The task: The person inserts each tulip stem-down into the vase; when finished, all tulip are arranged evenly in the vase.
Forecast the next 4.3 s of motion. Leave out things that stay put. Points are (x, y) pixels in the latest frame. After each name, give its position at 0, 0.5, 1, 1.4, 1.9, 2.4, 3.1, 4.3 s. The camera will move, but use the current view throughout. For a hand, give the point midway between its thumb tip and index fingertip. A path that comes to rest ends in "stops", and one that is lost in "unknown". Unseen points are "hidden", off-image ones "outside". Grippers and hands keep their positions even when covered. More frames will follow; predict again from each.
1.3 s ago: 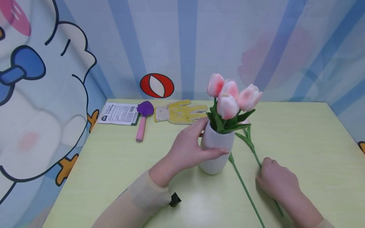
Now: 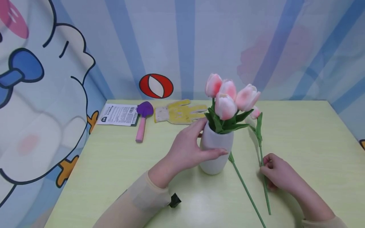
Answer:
pink tulip with open petal: (261, 149) (259, 144) (278, 108) (283, 91) (301, 68) (329, 67) (334, 82) (279, 80)
right hand: (255, 163) (252, 157) (261, 129) (262, 117) (272, 101) (283, 96) (289, 95) (246, 105)

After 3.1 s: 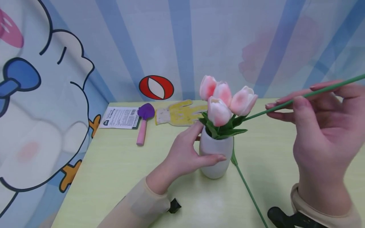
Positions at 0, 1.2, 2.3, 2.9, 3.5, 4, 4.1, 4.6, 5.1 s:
pink tulip with open petal: (348, 82) (281, 80) (274, 92) (273, 98) (268, 103) (264, 108) (262, 108) (255, 103) (250, 98)
right hand: (294, 96) (245, 107) (240, 112) (252, 100) (282, 91) (278, 96) (275, 97) (252, 103) (242, 106)

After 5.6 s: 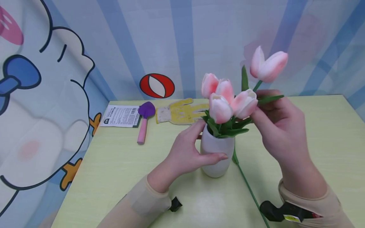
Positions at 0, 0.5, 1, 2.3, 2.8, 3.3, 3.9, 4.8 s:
pink tulip with open petal: (250, 97) (248, 95) (246, 93) (243, 95) (242, 95) (243, 95) (248, 93) (248, 93)
right hand: (242, 103) (240, 108) (239, 111) (231, 121) (228, 120) (228, 120) (234, 130) (243, 184)

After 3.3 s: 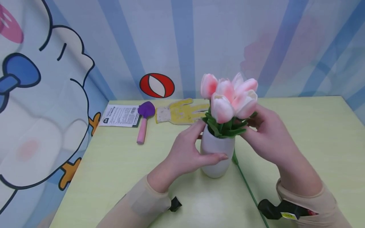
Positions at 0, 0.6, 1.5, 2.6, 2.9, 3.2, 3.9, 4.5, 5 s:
pink tulip with closed bloom: (238, 166) (238, 166) (238, 167) (245, 162) (246, 147) (248, 129) (268, 71) (283, 38) (301, 9)
right hand: (228, 120) (234, 130) (243, 184) (252, 176) (252, 165) (251, 151) (253, 111) (255, 86) (261, 66)

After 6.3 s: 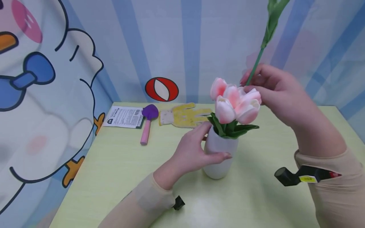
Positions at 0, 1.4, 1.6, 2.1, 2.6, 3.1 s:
pink tulip with closed bloom: (263, 49) (244, 84) (243, 88) (237, 83) (239, 86) (236, 87)
right hand: (239, 88) (240, 83) (240, 89) (238, 77) (239, 90) (234, 107)

